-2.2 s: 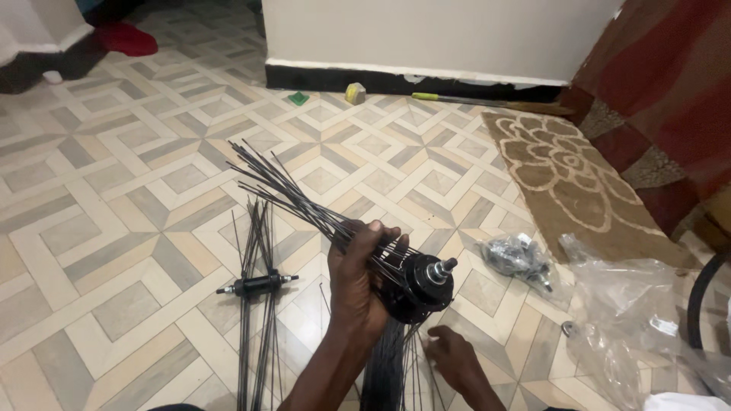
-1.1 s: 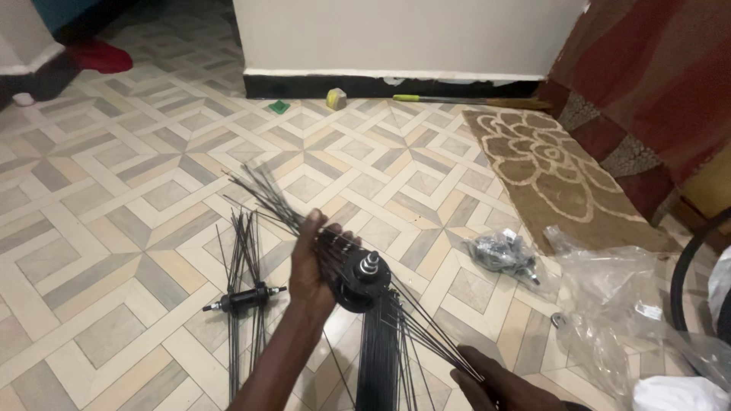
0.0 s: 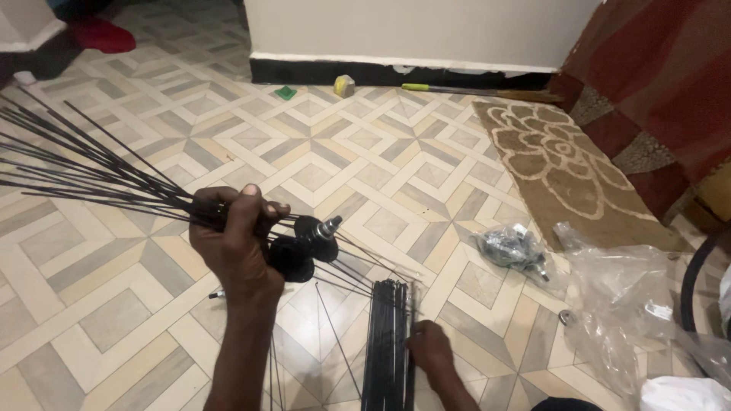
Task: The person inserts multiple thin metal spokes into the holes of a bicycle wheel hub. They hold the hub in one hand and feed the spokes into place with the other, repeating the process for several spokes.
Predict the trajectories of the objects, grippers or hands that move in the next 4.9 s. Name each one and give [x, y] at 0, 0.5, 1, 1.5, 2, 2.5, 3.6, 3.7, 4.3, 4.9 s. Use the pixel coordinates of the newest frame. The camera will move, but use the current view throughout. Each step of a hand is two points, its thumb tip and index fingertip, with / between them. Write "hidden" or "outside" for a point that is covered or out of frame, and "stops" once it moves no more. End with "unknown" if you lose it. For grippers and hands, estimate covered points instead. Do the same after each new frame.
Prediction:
black wheel hub threaded with spokes: [304, 249] [321, 247] [392, 269] [402, 277] [399, 278] [401, 281] stops
small bunch of black spokes: [412, 337] [499, 344] [514, 362] [600, 268] [577, 273] [564, 281] [561, 286] [561, 285] [504, 289] [593, 270]
left hand: [253, 190]/[240, 201] [261, 205]/[252, 211] [331, 221]/[326, 229] [345, 222]/[343, 231] [345, 222]/[342, 231] [350, 223]/[346, 233] [351, 224]/[346, 237] [351, 224]/[346, 235] [352, 226]/[344, 235] [351, 225]/[343, 229]
right hand: [409, 342]/[414, 334] [498, 338]/[498, 334] [487, 367]/[490, 349] [547, 287]/[545, 267] [531, 282]/[533, 273] [523, 292]/[525, 276] [518, 299]/[523, 284] [519, 297]/[521, 283] [499, 317]/[493, 296] [593, 261]/[594, 246]

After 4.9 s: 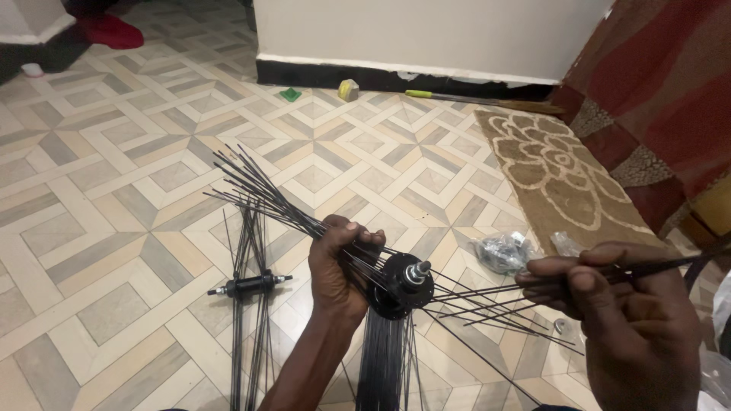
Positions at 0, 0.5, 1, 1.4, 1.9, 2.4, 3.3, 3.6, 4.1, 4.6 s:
black wheel hub threaded with spokes: [402, 285] [402, 289] [406, 295] [405, 298] [405, 308] [407, 310] [405, 322] [394, 320] [381, 312] [382, 297]
small bunch of black spokes: [588, 277] [589, 263] [527, 248] [598, 241] [565, 235] [568, 241] [458, 305] hidden hidden hidden
left hand: [352, 226]/[344, 229] [358, 228]/[351, 233] [366, 231]/[360, 237] [361, 216]/[362, 229] [369, 217]/[373, 236] [373, 220]/[375, 236] [384, 225]/[386, 240] [372, 221]/[376, 230] [349, 217]/[350, 223] [342, 209]/[343, 219]
right hand: [588, 268]/[589, 254] [567, 258]/[567, 247] [504, 261]/[485, 256] [611, 226]/[595, 218] [551, 241]/[545, 234] [558, 248]/[551, 239] [471, 303]/[444, 276] [444, 333]/[441, 322] [412, 339]/[424, 330] [467, 318]/[467, 319]

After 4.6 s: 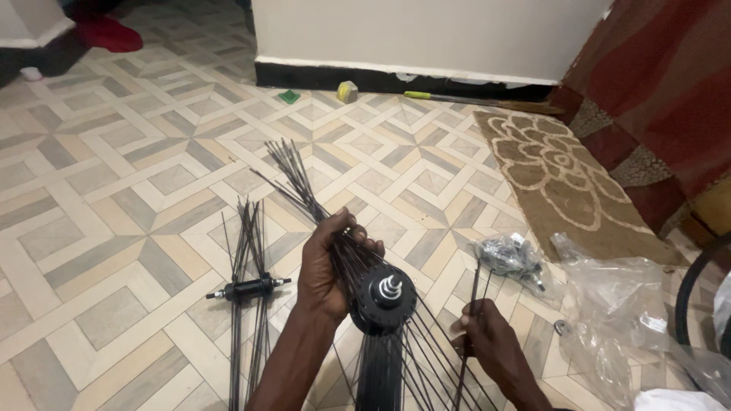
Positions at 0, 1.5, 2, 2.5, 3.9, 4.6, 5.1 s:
black wheel hub threaded with spokes: [383, 299] [391, 304] [393, 294] [397, 293] [398, 293] [379, 285] [369, 297]
small bunch of black spokes: [469, 325] [502, 255] [583, 275] [542, 281] [541, 284] hidden hidden
left hand: [343, 212]/[344, 222] [356, 212]/[363, 229] [343, 213]/[345, 221] [346, 214]/[348, 223] [346, 216]/[346, 226] [329, 207]/[326, 214] [328, 208]/[327, 212]
right hand: [466, 319]/[466, 320] [492, 290]/[489, 274] [591, 271]/[593, 248] [517, 286]/[517, 275] [517, 288]/[511, 281] [538, 320]/[527, 321] [453, 358]/[448, 349]

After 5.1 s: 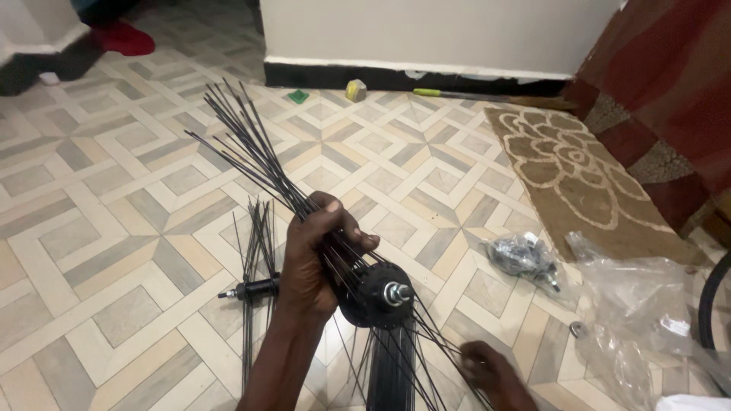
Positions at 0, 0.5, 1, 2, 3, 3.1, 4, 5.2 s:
black wheel hub threaded with spokes: [377, 296] [414, 290] [276, 273] [264, 285] [213, 291] [214, 293] [198, 294] [198, 294]
slim black wheel hub with spokes: [258, 289] [258, 289] [244, 290] [224, 291] [179, 294] [177, 295] [183, 298] [183, 298]
bare black wheel hub: [537, 267] [537, 267] [537, 267] [537, 267] [537, 267] [537, 267] [532, 273] [511, 312]
small clear plastic bag: [541, 272] [541, 272] [541, 272] [541, 272] [541, 272] [541, 272] [534, 277] [518, 305]
left hand: [335, 206]/[334, 210] [418, 185]/[409, 200] [282, 205]/[275, 212] [285, 240]/[261, 233] [233, 243]/[223, 237] [236, 245]/[224, 237] [401, 306]/[397, 303] [529, 317]/[498, 309]
right hand: [465, 359]/[460, 349] [487, 314]/[404, 274] [283, 373]/[285, 373] [245, 390]/[244, 397] [218, 357]/[212, 372] [244, 357]/[239, 371] [539, 290]/[554, 279] [530, 360]/[538, 360]

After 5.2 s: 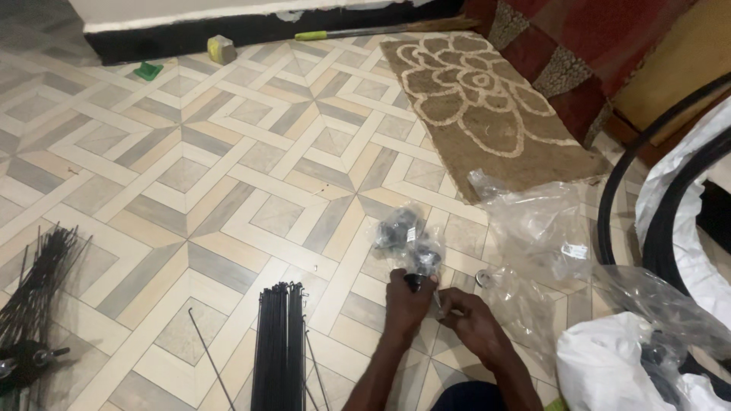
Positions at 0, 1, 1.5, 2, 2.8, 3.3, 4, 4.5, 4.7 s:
bare black wheel hub: [420, 272] [403, 309] [376, 324] [345, 332] [252, 321] [203, 358] [241, 358] stops
small clear plastic bag: [425, 263] [412, 302] [381, 346] [350, 360] hidden hidden hidden hidden hidden
left hand: [434, 275]/[408, 270] [401, 318]/[399, 332] [370, 357]/[365, 341] [343, 372]/[344, 324] [272, 333]/[277, 328] [222, 357]/[226, 370] [258, 357]/[262, 374] [263, 352]/[270, 368] [262, 348]/[269, 362]
right hand: [442, 318]/[448, 318] [442, 271]/[441, 275] [477, 254]/[489, 255] [363, 301]/[367, 312] [561, 258]/[593, 247] [325, 302]/[326, 290] [321, 283]/[324, 283] [319, 375]/[349, 352] [299, 362]/[317, 340]

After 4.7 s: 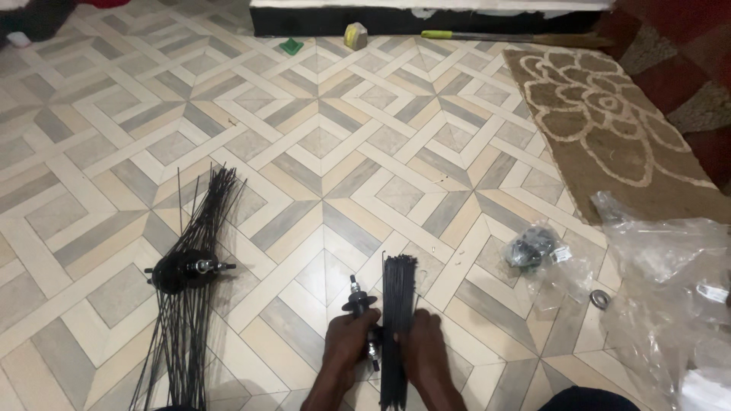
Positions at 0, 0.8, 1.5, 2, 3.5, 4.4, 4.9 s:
bare black wheel hub: [364, 316] [364, 297] [391, 225] [419, 228] [436, 249] [441, 258] [444, 266]
small bunch of black spokes: [409, 331] [478, 304] [479, 349] [469, 343] [611, 208] [682, 178] [633, 176]
left hand: [376, 310]/[378, 325] [380, 304]/[371, 307] [398, 243]/[401, 221] [423, 245]/[427, 210] [427, 252]/[443, 233] [433, 249]/[458, 244] [440, 260]/[464, 256]
right hand: [398, 333]/[416, 318] [476, 304]/[473, 299] [483, 341]/[478, 333] [452, 341]/[450, 340] [577, 240]/[560, 237] [642, 185]/[636, 172] [597, 183]/[577, 171]

